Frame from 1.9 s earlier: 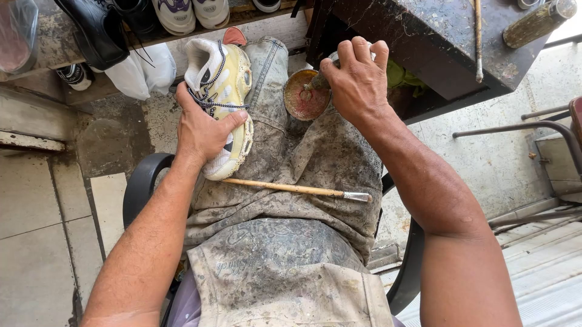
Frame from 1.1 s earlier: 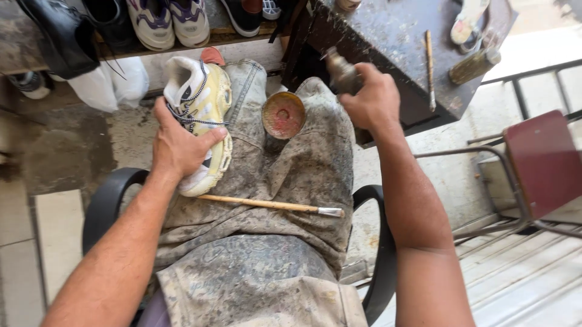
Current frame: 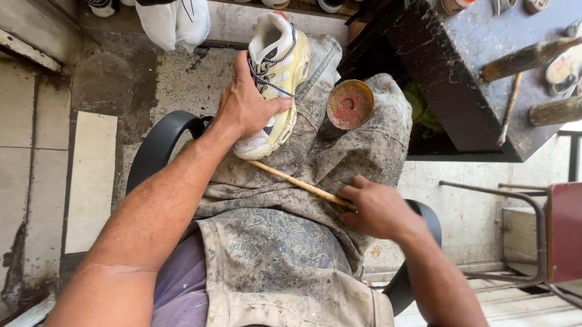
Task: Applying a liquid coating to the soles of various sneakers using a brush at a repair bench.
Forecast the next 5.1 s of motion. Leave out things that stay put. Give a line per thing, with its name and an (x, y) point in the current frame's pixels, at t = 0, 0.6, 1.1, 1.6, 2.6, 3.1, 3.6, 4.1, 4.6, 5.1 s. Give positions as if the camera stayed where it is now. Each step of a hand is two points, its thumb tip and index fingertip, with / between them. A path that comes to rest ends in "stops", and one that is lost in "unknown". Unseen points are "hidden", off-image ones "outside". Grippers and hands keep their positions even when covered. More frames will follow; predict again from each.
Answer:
white and yellow sneaker: (276, 84) (163, 57) (276, 87) (274, 87) (276, 90) stops
long wooden-handled brush: (305, 186) (322, 181) (481, 125) (447, 103) (430, 128) (417, 123) (399, 150) (416, 121) (403, 152) (335, 193)
left hand: (289, 100)/(241, 49) (164, 51)/(173, 40) (287, 105)/(249, 79) (289, 100)/(247, 74) (288, 105)/(254, 72) (285, 105)/(248, 65) (285, 107)/(246, 62) (285, 105)/(248, 64) (291, 107)/(250, 57) (291, 108)/(254, 59)
right hand: (338, 216)/(337, 197) (362, 207)/(360, 202) (385, 128)/(395, 120) (374, 107)/(369, 101) (342, 128)/(350, 118) (317, 102)/(326, 101) (304, 102)/(312, 109) (319, 105)/(325, 108) (307, 108)/(315, 116) (297, 121)/(301, 125)

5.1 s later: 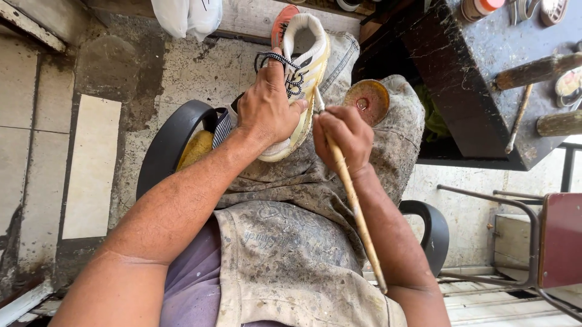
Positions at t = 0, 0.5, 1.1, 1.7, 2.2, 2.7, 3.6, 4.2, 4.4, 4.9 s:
long wooden-handled brush: (350, 189) (338, 185) (509, 112) (477, 107) (437, 94) (437, 97) (406, 147) (443, 113) (442, 107) (437, 95)
left hand: (306, 102)/(275, 50) (305, 101)/(276, 56) (308, 101)/(271, 49) (303, 97)/(276, 62) (302, 97)/(268, 53) (303, 98)/(270, 57) (307, 101)/(276, 61) (304, 98)/(268, 50) (304, 98)/(263, 53) (303, 99)/(266, 49)
right hand: (317, 115)/(321, 119) (314, 115)/(321, 118) (401, 109)/(402, 100) (400, 98)/(408, 99) (338, 112)/(349, 106) (338, 116)/(350, 110) (331, 99)/(339, 105) (341, 102)/(355, 99) (342, 103)/(356, 99) (330, 116)/(342, 116)

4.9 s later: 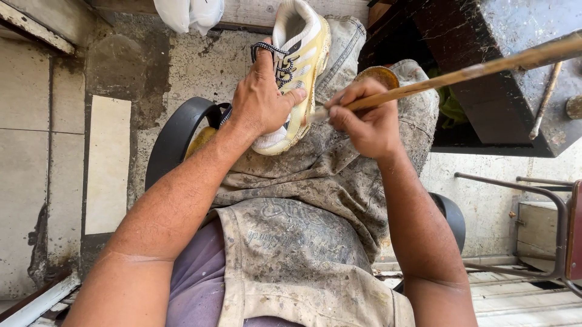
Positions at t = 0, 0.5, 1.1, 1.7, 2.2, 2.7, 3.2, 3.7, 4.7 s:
long wooden-handled brush: (446, 80) (464, 89) (475, 101) (428, 108) (432, 128) (433, 129) (399, 113) (440, 100) (421, 143)
left hand: (303, 90)/(263, 39) (311, 98)/(265, 43) (299, 113)/(260, 56) (301, 113)/(263, 54) (300, 110)/(264, 53) (302, 112)/(269, 57) (304, 111)/(272, 58) (298, 111)/(266, 54) (297, 107)/(261, 53)
right hand: (330, 108)/(342, 108) (367, 96)/(376, 95) (379, 91)/(389, 91) (324, 128)/(333, 123) (322, 128)/(332, 131) (315, 133)/(322, 135) (312, 145)/(316, 144) (347, 113)/(362, 106) (330, 92)/(339, 93)

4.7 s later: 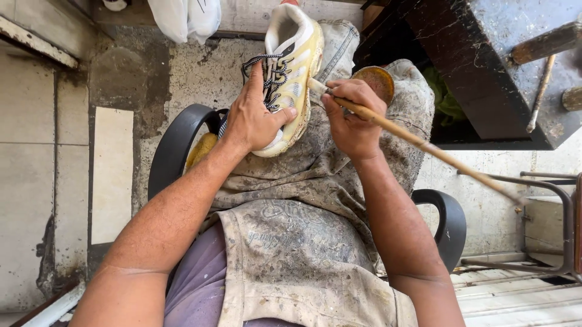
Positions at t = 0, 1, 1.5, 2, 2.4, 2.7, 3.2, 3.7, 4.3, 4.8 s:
long wooden-handled brush: (414, 141) (386, 152) (445, 108) (441, 108) (425, 76) (422, 72) (432, 111) (458, 105) (424, 101) (416, 102)
left hand: (293, 111)/(256, 60) (291, 86)/(257, 67) (291, 86)/(258, 68) (292, 85)/(258, 68) (294, 87)/(259, 68) (295, 87)/(259, 69) (297, 89)/(260, 72) (293, 112)/(251, 60) (295, 110)/(263, 58) (295, 109)/(262, 58)
right hand: (323, 95)/(332, 95) (317, 99)/(323, 104) (330, 111)/(340, 110) (334, 112)/(345, 108) (314, 122)/(324, 121) (317, 116)/(325, 116) (313, 137)/(320, 139) (372, 95)/(381, 96) (318, 128)/(325, 124) (323, 129)/(332, 125)

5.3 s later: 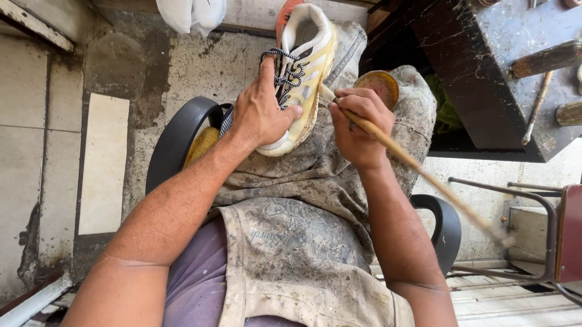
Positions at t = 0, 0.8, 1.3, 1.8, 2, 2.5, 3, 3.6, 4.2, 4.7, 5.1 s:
white and yellow sneaker: (300, 79) (317, 125) (307, 141) (296, 136) (290, 136) (292, 131) (285, 104) (291, 172) (297, 174) (326, 159) (301, 148)
long wooden-handled brush: (414, 164) (459, 46) (393, 81) (373, 90) (349, 111) (366, 113) (291, 151) (294, 241) (304, 231) (479, 208) (397, 112)
left hand: (300, 108)/(270, 55) (311, 160)/(298, 86) (309, 161)/(310, 124) (304, 157)/(302, 125) (295, 178)/(296, 134) (305, 176)/(298, 142) (290, 142)/(287, 136) (322, 220)/(328, 172) (325, 196)/(320, 174) (320, 146)/(315, 101) (287, 97)/(294, 76)
right hand: (332, 104)/(337, 106) (364, 122)/(389, 59) (326, 144)/(358, 77) (325, 140)/(336, 113) (319, 177)/(317, 158) (313, 174)/(320, 162) (311, 160)/(336, 135) (320, 198)/(325, 172) (326, 193)/(332, 172) (361, 188)/(398, 129) (334, 137)/(363, 104)

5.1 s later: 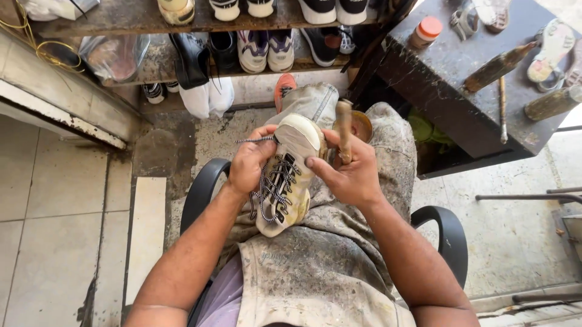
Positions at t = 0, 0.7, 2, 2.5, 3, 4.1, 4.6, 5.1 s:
white and yellow sneaker: (287, 174) (270, 165) (267, 160) (273, 158) (274, 163) (273, 164) (273, 163) (274, 158)
long wooden-handled brush: (345, 132) (340, 97) (419, 110) (410, 152) (389, 191) (378, 198) (384, 204) (392, 163)
left hand: (272, 141)/(277, 126) (281, 157)/(267, 98) (267, 136)/(254, 102) (277, 142)/(261, 98) (281, 151)/(271, 101) (284, 153)/(270, 97) (283, 154)/(269, 98) (280, 145)/(258, 95)
right hand: (305, 159)/(319, 132) (305, 146)/(295, 135) (360, 128)/(362, 126) (360, 145)/(366, 145) (313, 154)/(318, 154) (310, 156)/(316, 160) (307, 167)/(312, 172) (324, 169)/(329, 164)

